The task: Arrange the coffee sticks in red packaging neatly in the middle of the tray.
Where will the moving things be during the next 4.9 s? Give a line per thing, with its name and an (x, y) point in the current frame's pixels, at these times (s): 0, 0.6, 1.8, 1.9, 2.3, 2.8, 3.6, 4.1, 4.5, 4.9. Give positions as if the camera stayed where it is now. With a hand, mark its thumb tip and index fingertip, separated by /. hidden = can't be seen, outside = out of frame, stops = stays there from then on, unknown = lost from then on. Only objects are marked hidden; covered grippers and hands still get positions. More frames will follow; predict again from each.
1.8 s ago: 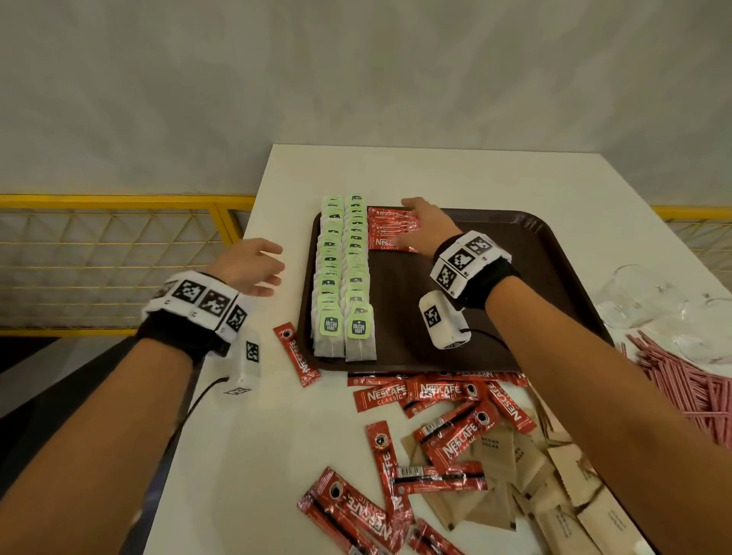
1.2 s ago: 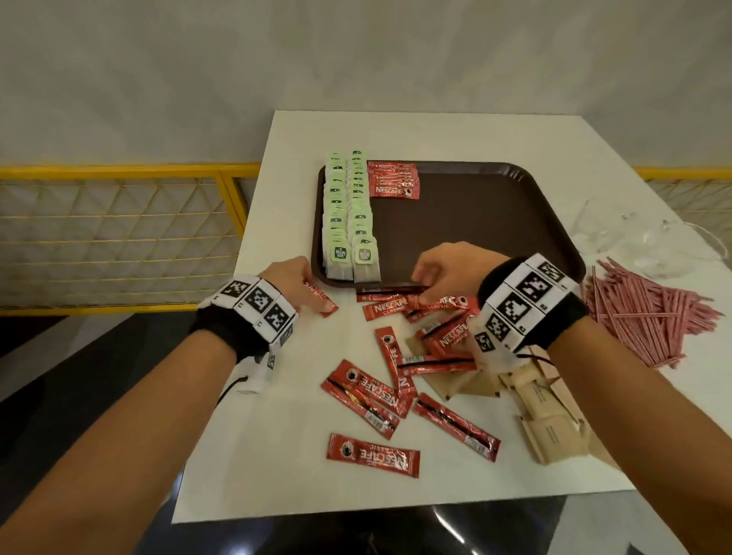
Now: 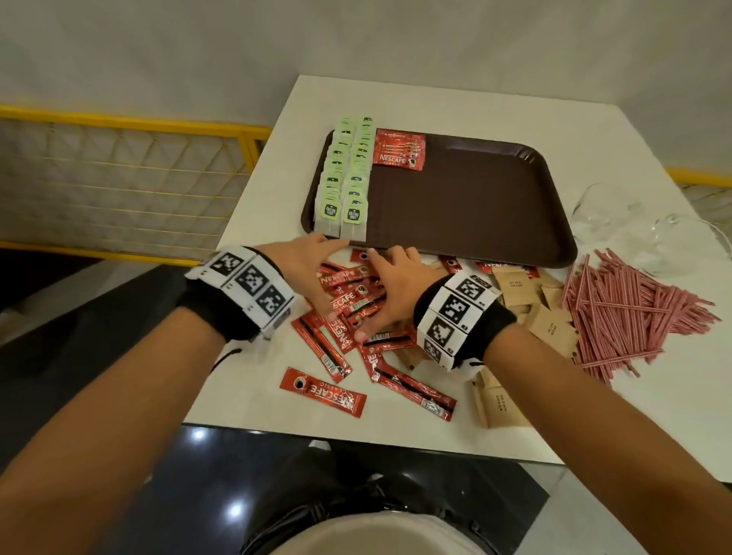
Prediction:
bunch of red coffee sticks: (352, 295) (336, 288) (391, 184) (400, 174) (407, 180) (401, 147) (356, 168) (344, 180) (338, 190) (332, 183)
red Nescafe coffee stick: hidden hidden hidden hidden hidden hidden hidden hidden (359, 167) (357, 147)
red Nescafe coffee stick: (387, 340) hidden (408, 329) stops
left hand: (334, 320)/(345, 236) (316, 319)/(322, 264) (363, 171)/(372, 203) (345, 147)/(379, 210) (400, 227)/(400, 228) (349, 134)/(389, 174) (366, 143)/(376, 142) (354, 148)/(363, 148) (349, 148)/(358, 155) (354, 163)/(350, 148)
right hand: (356, 338)/(368, 249) (326, 304)/(343, 269) (376, 176)/(368, 165) (386, 167)/(379, 154) (391, 170)/(393, 152) (378, 138)/(391, 118) (335, 178)/(355, 149) (342, 158)/(352, 128) (354, 157)/(361, 138) (377, 139)/(373, 133)

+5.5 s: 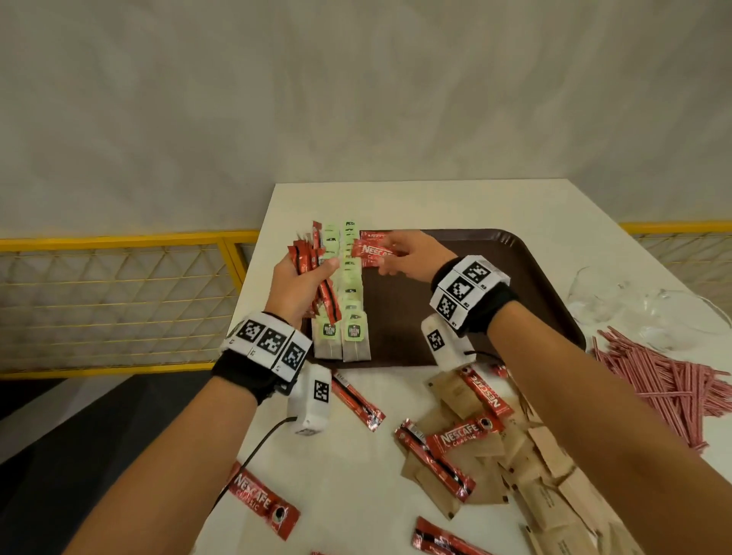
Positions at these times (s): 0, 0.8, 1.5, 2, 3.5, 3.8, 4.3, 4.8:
bunch of red coffee sticks: (313, 275) (309, 273) (330, 276) (330, 272) (336, 273) (332, 273) stops
red Nescafe coffee stick: hidden hidden hidden hidden (398, 257) (384, 263) stops
left hand: (336, 259)/(327, 246) (322, 250)/(325, 257) (345, 252)/(350, 250) (341, 245)/(348, 249) (347, 254)/(348, 253) (344, 254)/(346, 251) stops
right hand: (380, 260)/(378, 253) (386, 263)/(387, 256) (368, 237)/(375, 239) (343, 276)/(346, 260) (408, 263)/(405, 257) (399, 265)/(394, 259) (373, 240)/(378, 242) (383, 255)/(388, 259)

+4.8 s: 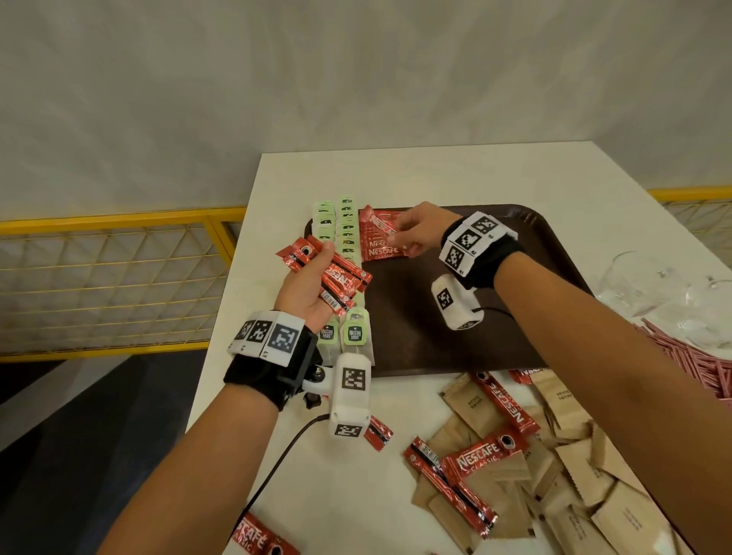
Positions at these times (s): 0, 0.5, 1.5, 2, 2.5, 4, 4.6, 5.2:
red Nescafe coffee stick: (383, 224) (383, 258) hidden hidden hidden hidden hidden hidden
red Nescafe coffee stick: hidden hidden (350, 247) (364, 248) (381, 219) (388, 261) hidden hidden
red Nescafe coffee stick: hidden hidden hidden hidden hidden hidden (348, 243) (389, 264)
left hand: (338, 246)/(342, 243) (331, 246)/(335, 240) (331, 232)/(342, 238) (340, 247)/(344, 248) (362, 251)/(354, 244) (346, 239)/(349, 246) (358, 231)/(363, 249) (360, 256)/(358, 251)
right hand: (386, 242)/(392, 247) (396, 267)/(396, 252) (358, 255)/(354, 247) (376, 254)/(372, 246) (360, 234)/(358, 228) (378, 240)/(386, 242) (357, 256)/(346, 217) (393, 266)/(387, 257)

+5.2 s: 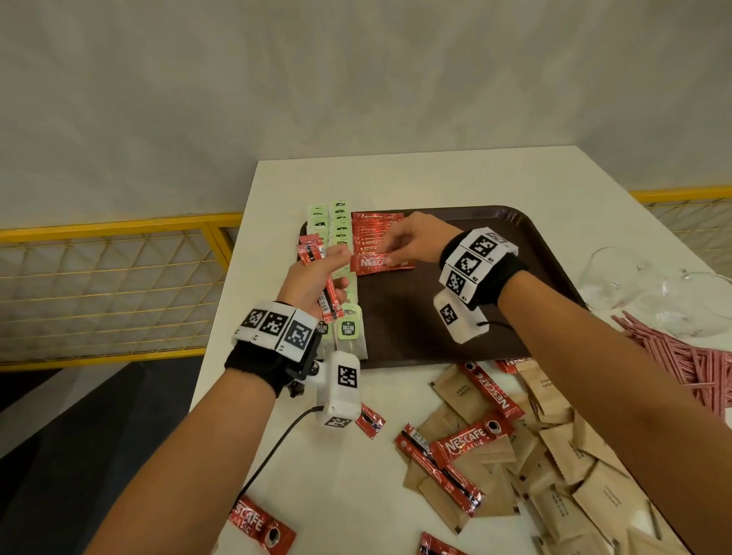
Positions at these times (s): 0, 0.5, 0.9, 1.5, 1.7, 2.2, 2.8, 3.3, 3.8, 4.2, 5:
bunch of red coffee sticks: (321, 278) (306, 280) (312, 280) (321, 260) (323, 263) (325, 268) (316, 269) (311, 268) (317, 267) (319, 282) (319, 275)
red Nescafe coffee stick: hidden hidden hidden hidden (340, 248) (340, 246) (400, 268) (377, 266) hidden hidden (384, 268)
left hand: (352, 254)/(351, 249) (334, 251)/(330, 253) (327, 239)/(333, 252) (308, 223)/(341, 223) (325, 228)/(349, 228) (330, 242)/(340, 243) (318, 242)/(326, 245) (318, 243)/(324, 247) (328, 238)/(335, 235) (332, 246)/(335, 248) (340, 246)/(342, 241)
right hand: (384, 264)/(378, 255) (386, 264)/(384, 256) (382, 262)/(383, 253) (330, 272)/(341, 267) (332, 269)/(347, 263) (347, 258)/(338, 238) (410, 267)/(406, 260) (390, 263)/(389, 256) (343, 258)/(352, 253) (353, 264)/(352, 258) (352, 260)/(348, 246)

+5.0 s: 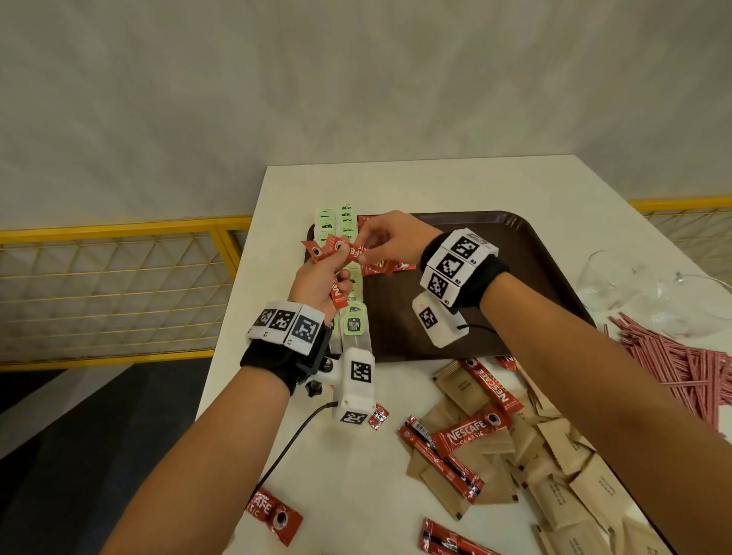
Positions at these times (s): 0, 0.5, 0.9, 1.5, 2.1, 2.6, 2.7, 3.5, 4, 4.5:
bunch of red coffee sticks: (327, 272) (326, 270) (325, 270) (312, 279) hidden hidden hidden hidden hidden hidden
red Nescafe coffee stick: (351, 251) (373, 227) (373, 257) (381, 268) (385, 267) (385, 267) (385, 267) hidden hidden hidden
red Nescafe coffee stick: hidden hidden hidden hidden (325, 269) (361, 217) (373, 224) (390, 270) (380, 272) (389, 272)
left hand: (347, 245)/(349, 240) (361, 247)/(359, 239) (353, 256)/(357, 244) (336, 247)/(334, 247) (301, 233)/(334, 233) (356, 231)/(347, 225) (358, 250)/(356, 236) (303, 287)/(302, 283) (307, 294)/(305, 288) (297, 264)/(292, 255)
right hand: (358, 258)/(355, 245) (366, 229)/(376, 216) (374, 261)/(369, 253) (390, 268)/(388, 261) (370, 253)/(375, 246) (354, 237)/(347, 229) (357, 239)/(352, 228) (392, 270)/(392, 265) (382, 272)/(386, 266) (382, 255)/(389, 247)

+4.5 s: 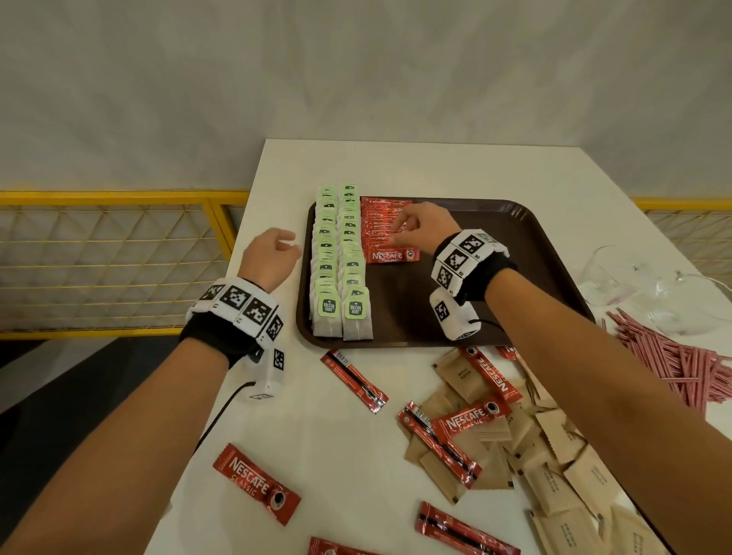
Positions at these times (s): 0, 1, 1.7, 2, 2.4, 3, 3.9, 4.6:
red Nescafe coffee stick: (341, 548) (341, 548) (341, 548) outside (388, 523) outside outside outside
red Nescafe coffee stick: (465, 531) (465, 531) (468, 534) (446, 495) hidden hidden hidden hidden
red Nescafe coffee stick: (256, 483) (275, 489) (350, 443) hidden hidden hidden hidden hidden
red Nescafe coffee stick: (353, 380) (366, 399) hidden hidden hidden hidden hidden hidden
red Nescafe coffee stick: (439, 444) (439, 444) (409, 474) hidden hidden hidden hidden hidden
red Nescafe coffee stick: (471, 415) (458, 437) (403, 446) hidden hidden hidden hidden hidden
red Nescafe coffee stick: (492, 374) (467, 382) (406, 408) (410, 408) (410, 408) (410, 408) hidden hidden
red Nescafe coffee stick: (507, 354) (507, 354) (507, 354) (507, 354) (502, 360) (495, 370) (401, 397) hidden
small bunch of red coffee sticks: hidden hidden hidden (388, 458) (385, 454) (385, 446) (383, 450) (341, 432)
left hand: (299, 243)/(293, 234) (294, 482)/(368, 383) (345, 526)/(393, 387) outside/(399, 400) (370, 525)/(404, 387) (359, 513)/(411, 382) (333, 533)/(371, 371) (320, 474)/(342, 361)
right hand: (387, 239)/(394, 230) (457, 461)/(464, 393) (426, 542)/(417, 452) (404, 494)/(408, 462) (495, 366)/(497, 362) (505, 381)/(489, 346) (373, 385)/(391, 375) (342, 472)/(333, 383)

